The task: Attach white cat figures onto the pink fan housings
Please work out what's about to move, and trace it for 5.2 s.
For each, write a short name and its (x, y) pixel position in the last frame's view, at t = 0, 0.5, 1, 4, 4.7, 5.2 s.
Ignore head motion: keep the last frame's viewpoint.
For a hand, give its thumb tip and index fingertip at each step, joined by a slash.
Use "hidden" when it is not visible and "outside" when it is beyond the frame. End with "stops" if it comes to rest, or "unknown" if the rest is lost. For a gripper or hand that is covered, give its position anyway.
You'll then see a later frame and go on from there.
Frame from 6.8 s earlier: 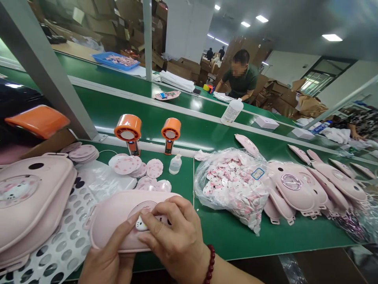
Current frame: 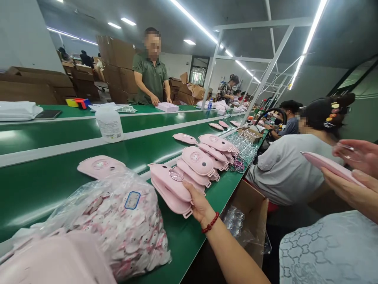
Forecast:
stack of pink fan housings: (171, 188) (176, 199) (175, 223) stops
right hand: (185, 182)/(174, 184) (174, 196)/(181, 197) unknown

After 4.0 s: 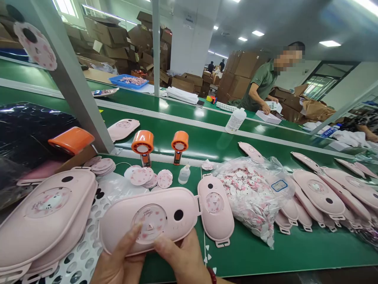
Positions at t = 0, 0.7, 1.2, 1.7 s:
stack of pink fan housings: (149, 220) (148, 221) (141, 221) (132, 231)
small clear glue bottle: (184, 175) (184, 175) (183, 173) (201, 217)
left hand: (147, 224)/(132, 203) (149, 213)/(135, 198) (140, 210)/(129, 201) (140, 231)/(125, 211)
right hand: (157, 242)/(164, 207) (176, 201)/(187, 178) (180, 178)/(185, 170) (196, 233)/(197, 210)

